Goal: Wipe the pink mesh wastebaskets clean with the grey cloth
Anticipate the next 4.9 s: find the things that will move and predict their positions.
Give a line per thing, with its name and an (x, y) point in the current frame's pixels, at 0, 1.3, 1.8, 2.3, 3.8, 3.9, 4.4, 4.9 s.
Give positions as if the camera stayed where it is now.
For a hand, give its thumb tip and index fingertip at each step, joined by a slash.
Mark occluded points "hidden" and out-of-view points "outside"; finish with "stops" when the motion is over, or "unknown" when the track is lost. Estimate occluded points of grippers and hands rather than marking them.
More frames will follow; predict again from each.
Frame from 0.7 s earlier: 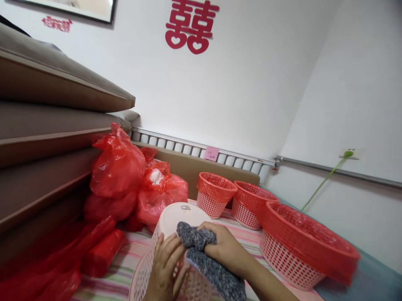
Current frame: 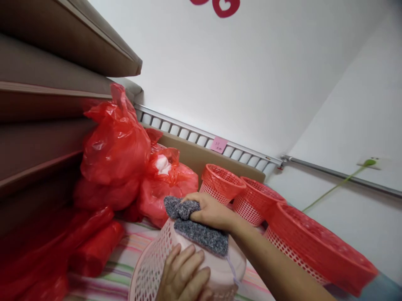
pale pink mesh wastebasket: (183, 266) (193, 260) (187, 257) (192, 255) (193, 260) (192, 260) (196, 252) (198, 256)
grey cloth: (196, 226) (236, 232) (221, 257) (223, 218) (204, 221) (207, 237) (250, 235) (211, 214)
left hand: (200, 278)/(206, 269) (203, 281)/(201, 254) (198, 274)/(201, 256) (201, 275)/(201, 256) (186, 267)/(181, 245) (185, 266)/(180, 244) (184, 274)/(175, 244) (189, 282)/(177, 244)
right hand: (193, 218)/(178, 211) (235, 222)/(220, 215) (239, 268)/(215, 251) (222, 208)/(211, 204) (201, 211)/(190, 205) (206, 230)/(187, 221) (246, 220)/(236, 214) (205, 201)/(200, 197)

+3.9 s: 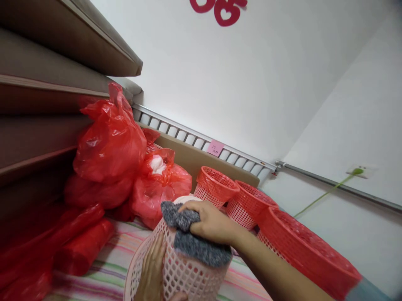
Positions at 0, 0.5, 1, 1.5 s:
grey cloth: (193, 236) (238, 236) (201, 214) (248, 254)
left hand: (172, 265)/(168, 244) (171, 274)/(164, 244) (175, 282)/(166, 243) (174, 280)/(165, 244)
right hand: (193, 229)/(176, 220) (235, 221)/(226, 216) (196, 201)/(191, 197) (243, 242)/(231, 239)

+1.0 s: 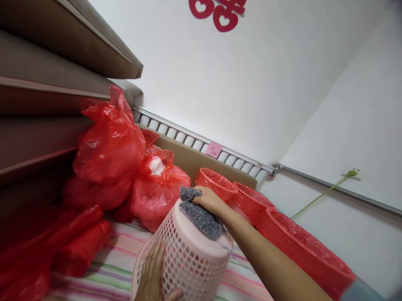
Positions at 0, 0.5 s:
grey cloth: (200, 215) (245, 254)
right hand: (195, 202)/(190, 198) (240, 242)/(229, 239)

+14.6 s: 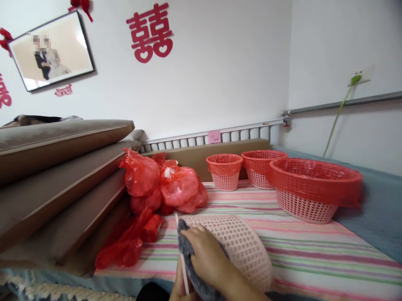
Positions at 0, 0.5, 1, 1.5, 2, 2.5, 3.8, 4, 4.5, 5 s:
pale pink mesh wastebasket: (224, 255) (226, 262) (234, 254) (240, 251) (240, 260) (237, 252) (238, 249) (237, 249) (235, 247) (235, 250)
grey cloth: (192, 263) (193, 252) (199, 259) (213, 261) (213, 232) (227, 227) (224, 225) (220, 219) (215, 223) (212, 211)
left hand: (200, 285)/(189, 246) (198, 294)/(186, 254) (200, 258)/(193, 230) (215, 261)/(207, 233) (215, 279)/(199, 246) (214, 268)/(203, 242) (215, 261)/(207, 242) (214, 259)/(205, 237) (215, 258)/(207, 233) (213, 268)/(201, 240)
right hand: (195, 253)/(180, 237) (190, 233)/(179, 225) (205, 247)/(191, 228) (219, 252)/(205, 237) (209, 209)/(202, 209) (225, 210)/(220, 200) (220, 256)/(210, 222) (223, 240)/(211, 222) (224, 250)/(202, 240) (208, 218)/(196, 211)

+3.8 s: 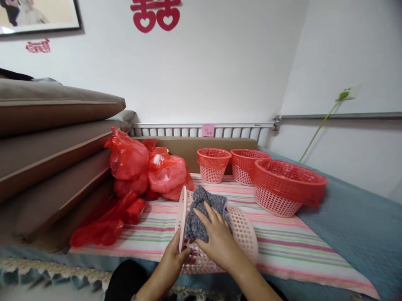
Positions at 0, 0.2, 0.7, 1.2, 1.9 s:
pale pink mesh wastebasket: (216, 234) (215, 234) (214, 232) (213, 235) (213, 249)
grey cloth: (206, 212) (204, 207) (199, 211) (197, 199) (200, 209)
left hand: (193, 244)/(188, 227) (193, 242)/(187, 222) (194, 242)/(189, 219) (191, 250)/(183, 225) (190, 260)/(188, 228)
right hand: (199, 239)/(194, 209) (204, 226)/(195, 209) (203, 234)/(184, 225) (192, 206)/(181, 198) (195, 217)/(182, 208)

